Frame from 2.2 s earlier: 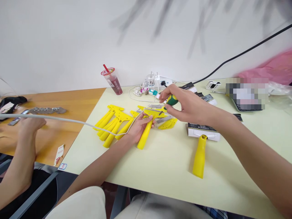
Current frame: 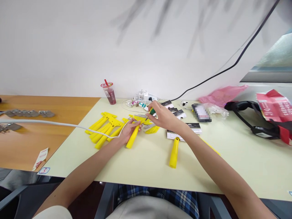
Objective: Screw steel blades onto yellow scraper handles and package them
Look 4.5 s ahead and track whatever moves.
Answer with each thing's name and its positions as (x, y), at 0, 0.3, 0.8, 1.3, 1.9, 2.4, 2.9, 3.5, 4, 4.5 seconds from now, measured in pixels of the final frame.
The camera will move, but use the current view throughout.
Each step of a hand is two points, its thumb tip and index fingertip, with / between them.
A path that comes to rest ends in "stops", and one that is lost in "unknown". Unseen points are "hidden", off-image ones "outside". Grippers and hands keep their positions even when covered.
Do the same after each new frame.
green and yellow screwdriver: (152, 113) (152, 114) (154, 111) (152, 111) (152, 114) (153, 113) (151, 114) (154, 109) (158, 108) (192, 84)
yellow scraper handle: (135, 133) (134, 133) (135, 133) (135, 133) (135, 133) (135, 134) (134, 133) (137, 133) (145, 124) (143, 127)
left hand: (142, 122)/(137, 120) (141, 121)/(136, 120) (143, 122)/(139, 120) (142, 121)/(139, 120) (142, 121)/(138, 120) (143, 121)/(138, 121) (143, 121)/(137, 121) (144, 119)/(138, 118) (154, 109)/(145, 108) (150, 114)/(143, 112)
right hand: (148, 114)/(148, 112) (147, 115)/(149, 115) (151, 113)/(149, 111) (150, 115)/(149, 111) (150, 115)/(149, 113) (148, 115)/(151, 114) (149, 118)/(148, 115) (151, 113)/(149, 109) (157, 110)/(152, 108) (184, 88)/(183, 78)

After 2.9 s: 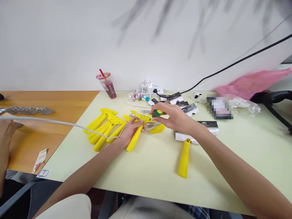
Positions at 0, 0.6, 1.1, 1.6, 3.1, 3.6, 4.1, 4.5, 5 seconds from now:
green and yellow screwdriver: (156, 114) (161, 108) (167, 108) (222, 69) (172, 111) (172, 109) (163, 132) (163, 128) (164, 124)
yellow scraper handle: (136, 135) (140, 137) (152, 132) (150, 132) (147, 130) (143, 125) (140, 120) (146, 120) (159, 138)
black and white packaging card: hidden hidden hidden hidden (167, 119) (165, 108) (156, 142) (157, 136) (158, 131)
left hand: (146, 121)/(140, 120) (147, 119)/(140, 117) (160, 108)/(148, 106) (154, 113)/(146, 109) (145, 110)/(142, 105) (136, 106)/(136, 103) (130, 105)/(123, 97) (145, 109)/(136, 103) (153, 113)/(147, 108)
right hand: (154, 118)/(152, 114) (156, 114)/(154, 108) (165, 112)/(158, 109) (208, 76)/(208, 60) (171, 120)/(170, 114) (170, 114)/(167, 110) (162, 139)/(160, 139) (160, 135)/(162, 135) (169, 130)/(159, 129)

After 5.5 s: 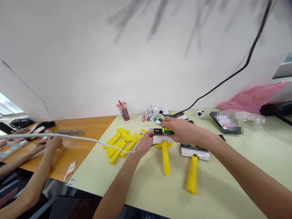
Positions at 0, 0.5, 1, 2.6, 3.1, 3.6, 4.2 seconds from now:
green and yellow screwdriver: (167, 131) (177, 123) (175, 124) (268, 149) (196, 138) (189, 142) (189, 143)
yellow scraper handle: (165, 155) (168, 144) (167, 155) (238, 146) stops
black and white packaging card: (163, 136) (168, 128) (169, 134) (211, 132) stops
yellow scraper handle: (130, 146) (130, 146) (130, 146) (130, 146) (127, 140) (133, 140) (140, 141)
left hand: (165, 137)/(164, 134) (148, 125)/(158, 125) (166, 134)/(168, 136) (166, 143)/(166, 138) (141, 136)/(143, 130) (139, 139)/(144, 133) (138, 128)/(138, 123)
right hand: (170, 134)/(166, 133) (173, 129)/(172, 127) (169, 128)/(171, 126) (233, 135)/(235, 140) (186, 133)/(185, 131) (183, 136)/(182, 131) (183, 137)/(183, 133)

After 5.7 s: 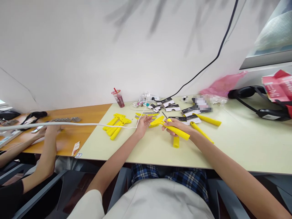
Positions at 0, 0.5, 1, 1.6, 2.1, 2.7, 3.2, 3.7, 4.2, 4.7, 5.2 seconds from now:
green and yellow screwdriver: (168, 121) (177, 113) (175, 113) (172, 117) (167, 119) (168, 119) (167, 119) (167, 120) (167, 120) (171, 119) (171, 119)
yellow scraper handle: (175, 130) (176, 122) (174, 123) (171, 127) (169, 130) (169, 129) (169, 129) (170, 130) stops
yellow plastic clamp plate: hidden (155, 123) (151, 122) (148, 113) (154, 118) (153, 111) (158, 115) (159, 120) stops
left hand: (149, 114)/(149, 117) (157, 126)/(157, 123) (155, 121)/(155, 122) (149, 115)/(144, 114) (153, 116)/(149, 119) (150, 115)/(150, 116) (155, 118)/(154, 118) (157, 120)/(157, 119) (156, 120)/(159, 117) (157, 122)/(159, 119) (157, 122)/(159, 120)
right hand: (163, 124)/(165, 126) (168, 112)/(172, 117) (167, 112)/(170, 120) (163, 117)/(167, 121) (160, 122)/(163, 125) (161, 121)/(164, 123) (160, 121)/(164, 123) (161, 122)/(164, 127) (161, 120)/(164, 127) (160, 123)/(170, 123) (160, 124)/(170, 122)

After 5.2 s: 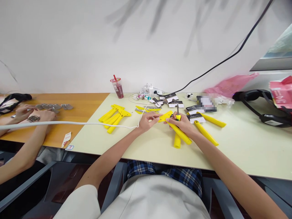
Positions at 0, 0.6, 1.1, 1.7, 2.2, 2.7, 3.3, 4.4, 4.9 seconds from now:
green and yellow screwdriver: (178, 116) (187, 114) (187, 114) (184, 114) (182, 115) (182, 116) (181, 116) (176, 118) (176, 118)
yellow plastic clamp plate: (166, 116) (171, 110) (172, 110) (169, 112) (168, 113) (167, 114) (167, 115) (165, 120) (165, 120)
steel scraper blade: hidden (155, 117) (156, 117) (156, 108) (158, 112) (160, 112) (162, 113) (164, 116) (164, 116)
left hand: (162, 118)/(163, 116) (149, 108)/(149, 108) (153, 119)/(150, 118) (153, 111)/(154, 110) (156, 113)/(157, 112) (158, 114)/(157, 113) (160, 116)/(159, 115) (163, 120)/(162, 119) (163, 117)/(162, 119)
right hand: (166, 120)/(175, 119) (172, 113)/(183, 115) (172, 112)/(183, 115) (169, 115)/(181, 116) (168, 117)/(180, 118) (168, 116)/(179, 118) (167, 118)/(178, 118) (165, 121)/(171, 121) (166, 121)/(172, 121)

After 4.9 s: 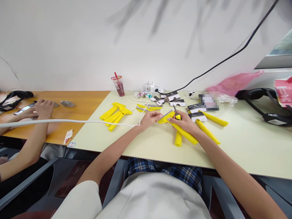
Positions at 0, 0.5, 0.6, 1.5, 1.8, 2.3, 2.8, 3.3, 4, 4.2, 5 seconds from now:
green and yellow screwdriver: (177, 116) (177, 116) (177, 117) (175, 117) (181, 111) (183, 111) (176, 112) (175, 115) (176, 112) (180, 109) (174, 116)
yellow plastic clamp plate: (167, 118) (167, 118) (167, 118) (165, 117) (171, 109) (173, 109) (168, 114) (167, 116) (167, 114) (171, 111) (165, 118)
steel scraper blade: (166, 114) (166, 114) (166, 114) (164, 114) (155, 108) (151, 118) (165, 112) (165, 113) (166, 110) (170, 108) (163, 116)
left hand: (164, 116)/(163, 117) (165, 117)/(164, 117) (166, 117)/(164, 118) (164, 115)/(163, 114) (154, 109)/(153, 110) (151, 119)/(150, 119) (158, 114)/(156, 115) (164, 118)/(162, 118) (158, 111)/(156, 112) (154, 116)/(154, 115) (155, 119)/(155, 119)
right hand: (167, 119)/(173, 120) (167, 120)/(172, 120) (168, 120)/(172, 120) (166, 118)/(170, 123) (172, 110)/(175, 115) (174, 109)/(176, 114) (168, 114)/(171, 118) (166, 117)/(169, 122) (168, 114)/(171, 119) (171, 111)/(174, 116) (166, 119)/(169, 124)

